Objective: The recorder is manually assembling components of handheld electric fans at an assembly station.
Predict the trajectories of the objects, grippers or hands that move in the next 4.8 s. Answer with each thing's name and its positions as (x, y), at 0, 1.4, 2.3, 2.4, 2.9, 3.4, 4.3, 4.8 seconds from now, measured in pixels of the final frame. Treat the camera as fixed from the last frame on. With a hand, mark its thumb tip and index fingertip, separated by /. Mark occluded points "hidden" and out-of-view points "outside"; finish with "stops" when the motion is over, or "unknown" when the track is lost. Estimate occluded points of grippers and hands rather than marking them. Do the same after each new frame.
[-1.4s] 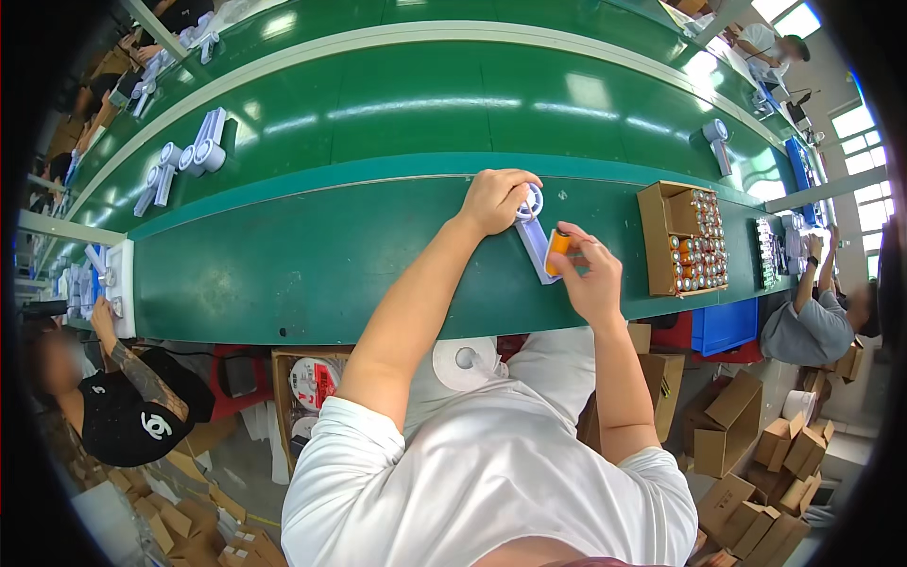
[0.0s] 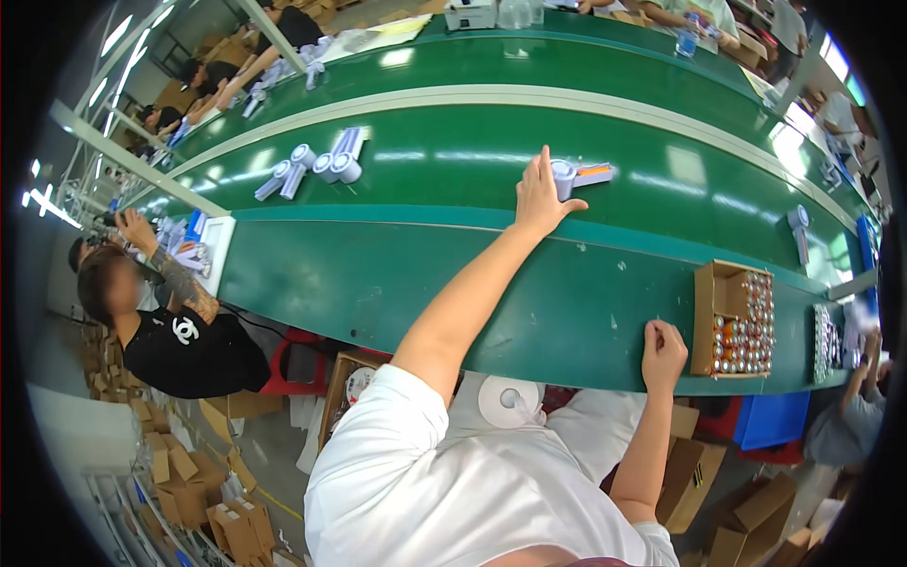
lavender handheld fan housing: (574, 177) (680, 228) stops
lavender handheld fan housing: (347, 159) (643, 315) (604, 299) stops
lavender handheld fan housing: (330, 160) (620, 342) (412, 274) stops
white tape roll: (509, 398) (509, 398) (509, 398) (505, 400) (492, 407) (488, 400) (557, 379) (498, 338)
orange wired battery: hidden hidden hidden hidden (722, 317) (632, 353) (593, 439) (582, 460)
left hand: (582, 199)/(546, 150) (590, 326)/(639, 302) (497, 372)/(510, 353) (531, 414)/(547, 405) (513, 435)/(526, 417) (500, 432)/(518, 399) (559, 433)/(553, 347) (488, 352)/(503, 314)
right hand: (651, 327)/(652, 326) (632, 338)/(645, 316) (700, 325)/(711, 324) (701, 321)/(708, 322) (732, 317)/(739, 317) (635, 334)/(662, 314) (566, 418)/(576, 415) (565, 447)/(574, 447)

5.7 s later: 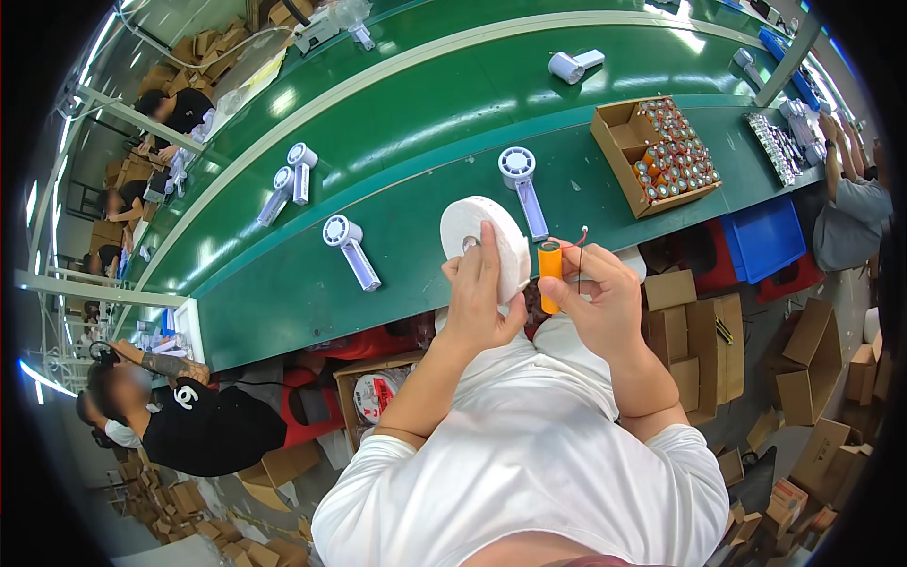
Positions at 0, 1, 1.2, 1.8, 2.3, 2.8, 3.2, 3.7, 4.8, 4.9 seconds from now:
lavender handheld fan housing: (523, 186) (523, 186) (523, 186) (529, 188) (524, 193) (511, 198) (503, 195) (480, 106) (520, 100) (519, 99)
lavender handheld fan housing: (302, 167) (302, 167) (302, 167) (302, 167) (302, 167) (302, 167) (302, 167) (302, 167) (445, 175) (446, 179)
lavender handheld fan housing: (278, 191) (278, 191) (278, 191) (278, 191) (278, 191) (278, 191) (278, 191) (278, 191) (421, 205) (422, 208)
white tape roll: (483, 248) (502, 310) (477, 333) stops
orange wired battery: (550, 276) (636, 194) (586, 195) (559, 251) (562, 254) (540, 222) (528, 167) (516, 117) (537, 113) (537, 113)
left hand: (518, 298)/(483, 224) (528, 357)/(525, 296) (505, 368)/(498, 336) (519, 208)/(527, 200) (530, 178)/(526, 160) (509, 168)/(518, 164) (511, 169)/(521, 167) (498, 125)/(450, 100) (453, 211)/(394, 189) (458, 217)/(398, 193)
right hand: (543, 286)/(548, 247) (645, 192)/(648, 187) (592, 193)/(590, 176) (556, 254)/(541, 233) (564, 259)/(551, 237) (534, 221)/(535, 197) (528, 232)/(525, 208) (569, 191)/(574, 194) (549, 116)/(558, 108) (551, 110)/(558, 105)

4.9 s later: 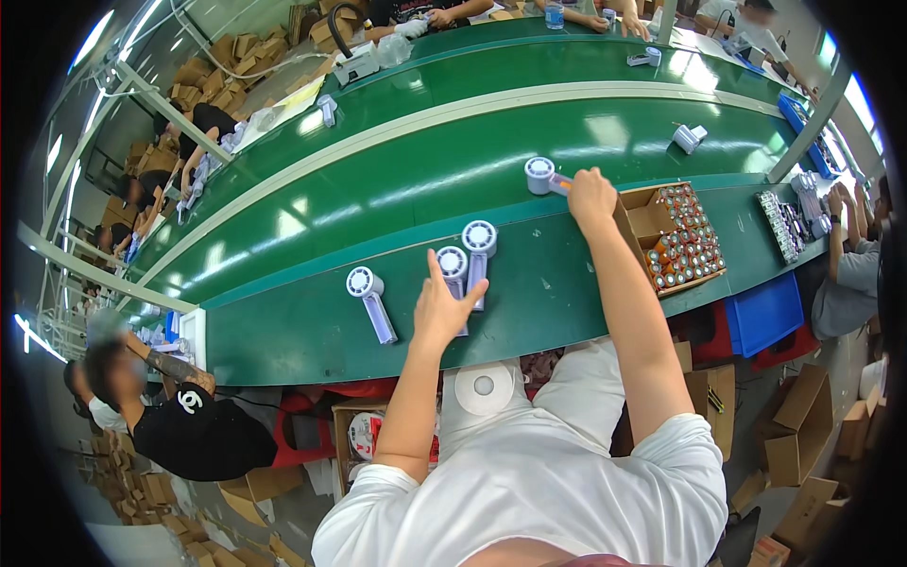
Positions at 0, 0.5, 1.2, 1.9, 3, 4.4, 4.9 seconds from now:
lavender handheld fan housing: (551, 180) (688, 178) stops
lavender handheld fan housing: (479, 255) (487, 267) (503, 289) stops
lavender handheld fan housing: (453, 279) (444, 287) (433, 286) stops
white tape roll: (483, 386) (483, 386) (483, 386) (483, 386) hidden (501, 347) (484, 333)
orange wired battery: hidden hidden hidden (563, 342) (539, 371) (583, 376) (563, 349)
left hand: (479, 283)/(424, 251) (444, 302)/(425, 269) (514, 400)/(512, 382) (526, 353)/(539, 330) (510, 345)/(500, 342) (543, 406)/(495, 328) (515, 371)/(475, 308)
right hand: (576, 185)/(583, 180) (491, 297)/(505, 273) (646, 246)/(655, 249) (593, 313)/(569, 312) (533, 384)/(534, 356) (547, 367)/(553, 368) (549, 369)/(551, 340)

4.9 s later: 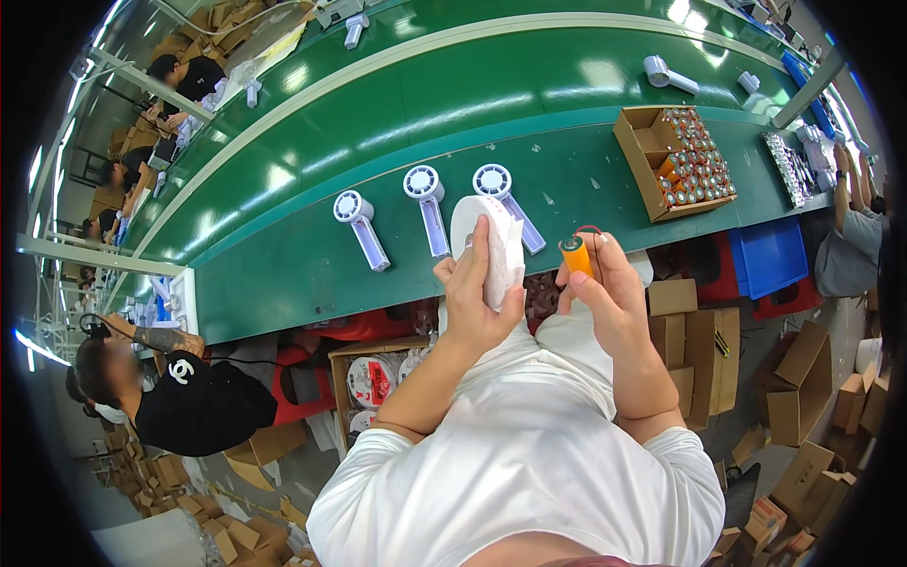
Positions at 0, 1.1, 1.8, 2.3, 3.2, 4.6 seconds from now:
lavender handheld fan housing: (505, 201) (505, 201) (505, 201) (517, 174) (565, 195) (515, 96)
white tape roll: (486, 248) (511, 289) (482, 328) stops
orange wired battery: (577, 259) (647, 201) (616, 197) (614, 199) (619, 198) hidden
left hand: (522, 288)/(475, 217) (538, 339)/(542, 280) (502, 259)/(508, 249) (519, 191)/(516, 167) (566, 181)/(557, 168) (519, 152)/(507, 127)
right hand: (562, 281)/(562, 250) (660, 212)/(658, 201) (609, 198)/(609, 187) (604, 202)/(608, 190) (629, 208)/(625, 192) (552, 134)/(558, 114)

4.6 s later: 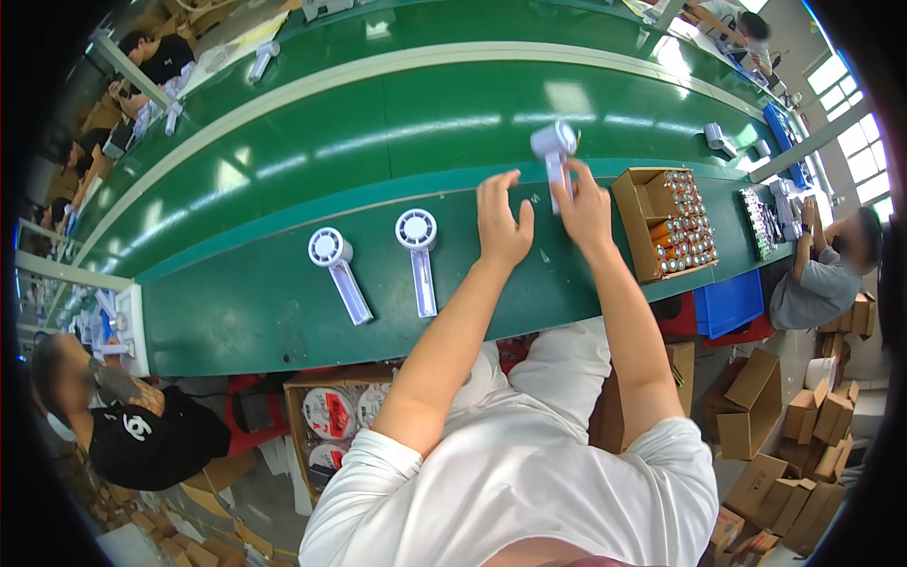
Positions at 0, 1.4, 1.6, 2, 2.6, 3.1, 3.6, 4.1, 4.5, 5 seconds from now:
lavender handheld fan housing: (557, 157) (736, 196) stops
lavender handheld fan housing: (419, 254) (495, 246) (497, 253) stops
white tape roll: (489, 398) (489, 398) (489, 398) (489, 398) (457, 372) (487, 357) (520, 348) (434, 316) (458, 310) (510, 316)
orange wired battery: hidden (686, 215) (697, 215) (613, 341) (599, 325) (617, 350) (580, 364) (548, 445) (603, 328) (573, 348)
left hand: (524, 201)/(517, 173) (527, 251)/(511, 215) (568, 290)/(562, 246) (614, 361)/(615, 311) (496, 391)/(484, 361) (502, 389)/(464, 314) (531, 409)/(484, 307) (427, 332)/(421, 283) (486, 335)/(441, 277) (538, 363)/(534, 299)
right hand: (555, 182)/(564, 161) (700, 198)/(700, 197) (713, 209)/(711, 206) (639, 283)/(634, 283) (603, 312)/(589, 305) (599, 347)/(596, 344) (537, 367)/(546, 366) (534, 425)/(534, 424) (588, 334)/(587, 318) (560, 370)/(572, 326)

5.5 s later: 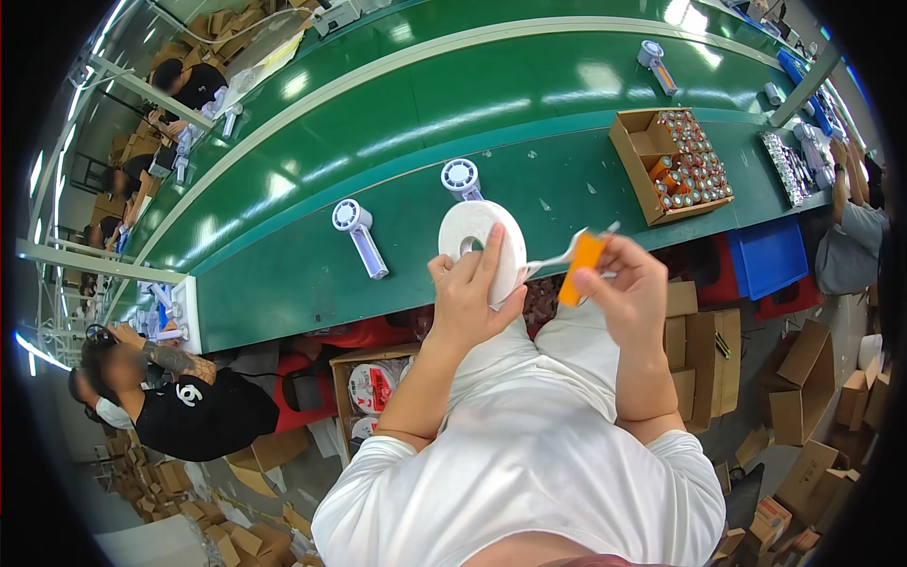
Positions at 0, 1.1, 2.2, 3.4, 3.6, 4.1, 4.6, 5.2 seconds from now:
lavender handheld fan housing: (357, 232) (357, 232) (357, 232) (357, 232) (357, 232) (357, 232) (381, 231) (463, 189)
lavender handheld fan housing: (468, 193) (468, 193) (498, 189) (523, 133) (558, 71) (570, 72) stops
white tape roll: (480, 251) (485, 335) (485, 335) (485, 335) (485, 335) (485, 335) (485, 335) hidden
orange wired battery: (581, 269) (591, 201) (601, 206) hidden hidden (577, 86) stops
orange wired battery: hidden hidden hidden hidden hidden hidden (670, 158) (634, 226)
left hand: (526, 296)/(506, 231) (493, 307)/(493, 292) (491, 152)/(491, 143) (475, 147)/(458, 130) (489, 150)/(485, 137) (478, 193)/(476, 166) (386, 216)/(370, 187) (543, 341)/(546, 317)
right hand: (577, 269)/(584, 239) (593, 194)/(594, 186) (599, 203)/(606, 179) (536, 158)/(538, 129) (559, 105)/(565, 83) (648, 145)/(652, 149) (672, 155)/(683, 150) (659, 204)/(620, 198)

